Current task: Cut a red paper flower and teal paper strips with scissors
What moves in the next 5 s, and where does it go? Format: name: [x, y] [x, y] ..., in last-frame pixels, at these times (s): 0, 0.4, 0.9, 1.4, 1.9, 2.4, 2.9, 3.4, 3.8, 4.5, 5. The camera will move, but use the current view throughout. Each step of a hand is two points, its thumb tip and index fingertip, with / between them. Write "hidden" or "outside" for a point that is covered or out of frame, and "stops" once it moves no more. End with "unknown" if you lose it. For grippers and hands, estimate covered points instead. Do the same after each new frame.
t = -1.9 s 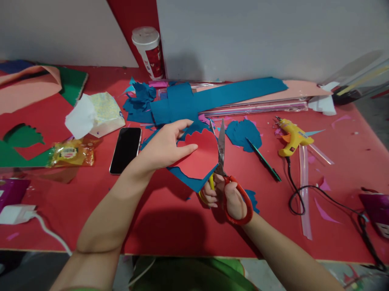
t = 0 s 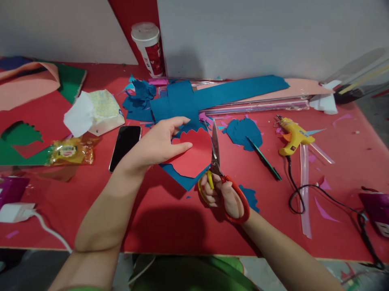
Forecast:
scissors with red and yellow handles: [217, 170] [215, 170] [214, 170] [213, 170] [213, 169] [228, 166] [226, 169] [232, 170] [230, 171] [239, 164] [232, 164]
red paper flower stacked on teal paper: [191, 154] [189, 155] [188, 155] [185, 154] [183, 154] [196, 181] [197, 186] [199, 180] [197, 182] [207, 162] [200, 158]
left hand: [193, 145]/[193, 122] [191, 145]/[192, 122] [191, 146]/[193, 124] [187, 145]/[187, 122] [185, 146]/[187, 122] [199, 169]/[218, 153] [202, 177]/[217, 162] [194, 176]/[193, 169] [199, 179]/[192, 176] [207, 160]/[205, 159] [201, 152]/[197, 152]
right hand: [227, 181]/[203, 186] [225, 181]/[203, 187] [225, 181]/[204, 188] [222, 182]/[204, 190] [220, 177]/[206, 188] [217, 173]/[218, 179] [208, 176]/[213, 181] [212, 175]/[223, 182] [210, 175]/[218, 182] [218, 167]/[219, 164] [215, 168]/[216, 168]

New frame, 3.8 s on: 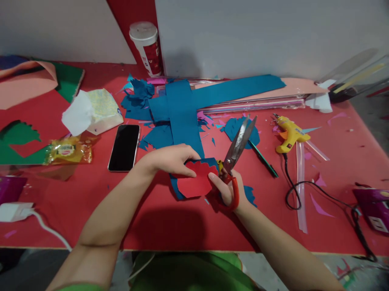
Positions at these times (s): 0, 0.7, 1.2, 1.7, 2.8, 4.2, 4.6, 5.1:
scissors with red and yellow handles: [227, 168] [237, 161] [230, 161] [219, 160] [203, 172] [203, 163] [207, 163] [206, 160]
red paper flower stacked on teal paper: [196, 179] [205, 159] [198, 155] [175, 120] [163, 119] [172, 120] [176, 121] [174, 119]
left hand: [198, 176]/[191, 173] [205, 158]/[204, 156] [199, 150]/[195, 150] [173, 116]/[171, 109] [160, 115]/[153, 116] [170, 115]/[165, 115] [173, 116]/[168, 116] [170, 115]/[164, 114]
right hand: [208, 172]/[216, 179] [216, 164]/[217, 162] [213, 165]/[214, 165] [219, 174]/[205, 162] [213, 189]/[190, 181] [212, 175]/[192, 175] [215, 176]/[196, 178] [212, 173]/[196, 176]

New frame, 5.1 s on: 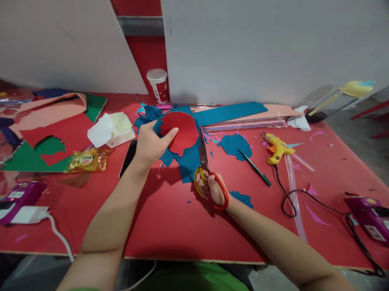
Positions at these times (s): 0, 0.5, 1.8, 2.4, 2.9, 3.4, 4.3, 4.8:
red paper flower stacked on teal paper: [180, 133] [178, 133] [179, 134] [180, 135] [178, 134] [168, 126] [167, 127] [174, 133]
left hand: [177, 129]/[172, 129] [175, 129]/[174, 126] [178, 131]/[177, 127] [179, 130]/[177, 125] [176, 129]/[174, 127] [166, 120]/[163, 119] [164, 123]/[162, 124] [172, 129]/[169, 130]
right hand: [211, 176]/[197, 182] [209, 176]/[198, 187] [210, 179]/[204, 195] [213, 182]/[203, 195] [210, 181]/[204, 196] [210, 180]/[188, 181] [217, 175]/[187, 181] [216, 175]/[187, 186]

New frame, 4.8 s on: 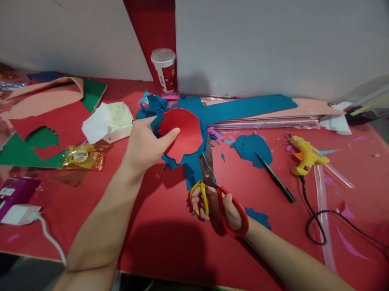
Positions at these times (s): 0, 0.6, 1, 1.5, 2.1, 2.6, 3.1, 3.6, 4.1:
scissors with red and yellow handles: [211, 181] [214, 182] [214, 182] [217, 182] [218, 182] stops
red paper flower stacked on teal paper: [181, 134] [190, 145] [190, 145] [193, 146] [194, 147] [195, 147] [196, 148] [198, 147] [199, 147]
left hand: [178, 129]/[175, 130] [188, 139]/[186, 138] [189, 139]/[186, 140] [192, 140]/[189, 140] [193, 140]/[191, 141] [194, 141]/[192, 142] stops
right hand: [232, 193]/[194, 200] [231, 192]/[200, 202] [231, 192]/[200, 199] [234, 192]/[203, 199] [235, 193]/[206, 201] [234, 193]/[207, 202] [236, 193]/[209, 203] stops

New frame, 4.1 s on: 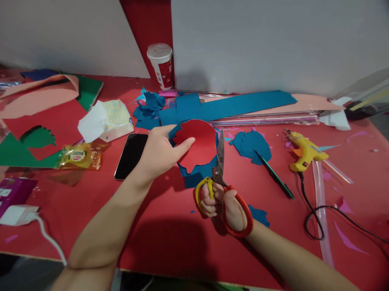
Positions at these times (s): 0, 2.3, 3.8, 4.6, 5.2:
left hand: [194, 138]/[188, 140] [196, 139]/[193, 134] [196, 138]/[194, 134] [192, 135]/[190, 130] [194, 140]/[193, 139]
right hand: [235, 189]/[209, 200] [230, 188]/[209, 198] [234, 189]/[204, 198] [234, 192]/[195, 188] [235, 190]/[196, 183]

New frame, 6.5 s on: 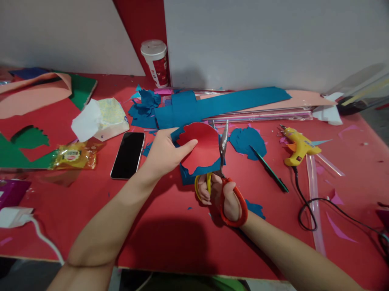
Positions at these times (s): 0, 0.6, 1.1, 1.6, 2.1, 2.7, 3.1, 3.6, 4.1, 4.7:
scissors with red and yellow handles: [221, 173] [222, 173] [223, 174] [223, 175] [223, 175] [222, 174] [222, 175] [221, 173] [225, 166] hidden
red paper flower stacked on teal paper: [199, 147] [200, 148] [201, 148] [201, 147] [201, 148] [200, 147] [200, 146] [198, 146] [199, 151] [206, 162]
left hand: [198, 140]/[196, 138] [199, 140]/[197, 138] [201, 141]/[199, 138] [204, 141]/[202, 136] [202, 140]/[200, 136] [202, 139]/[199, 137] [201, 140]/[199, 136] [198, 140]/[198, 136] [199, 144]/[195, 146] [206, 154]/[199, 159]
right hand: [233, 180]/[205, 188] [234, 182]/[208, 189] [234, 184]/[209, 191] [237, 183]/[209, 193] [236, 183]/[210, 192] [235, 182]/[211, 193] [234, 182]/[211, 193] [227, 181]/[211, 192] [232, 169]/[215, 183] unknown

